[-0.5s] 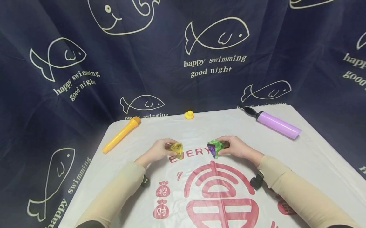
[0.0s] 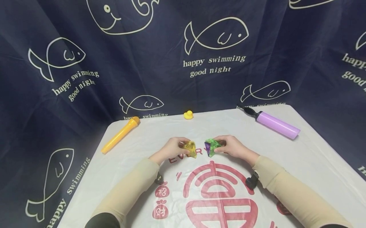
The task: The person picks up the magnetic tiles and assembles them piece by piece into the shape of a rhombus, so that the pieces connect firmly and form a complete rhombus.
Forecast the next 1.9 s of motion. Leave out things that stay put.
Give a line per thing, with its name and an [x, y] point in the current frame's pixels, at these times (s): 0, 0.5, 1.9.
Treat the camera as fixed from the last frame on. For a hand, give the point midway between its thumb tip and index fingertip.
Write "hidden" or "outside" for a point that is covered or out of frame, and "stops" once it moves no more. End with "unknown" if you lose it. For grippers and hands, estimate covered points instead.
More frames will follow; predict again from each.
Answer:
yellow magnetic tile pyramid: [190, 149] [197, 147] [198, 148]

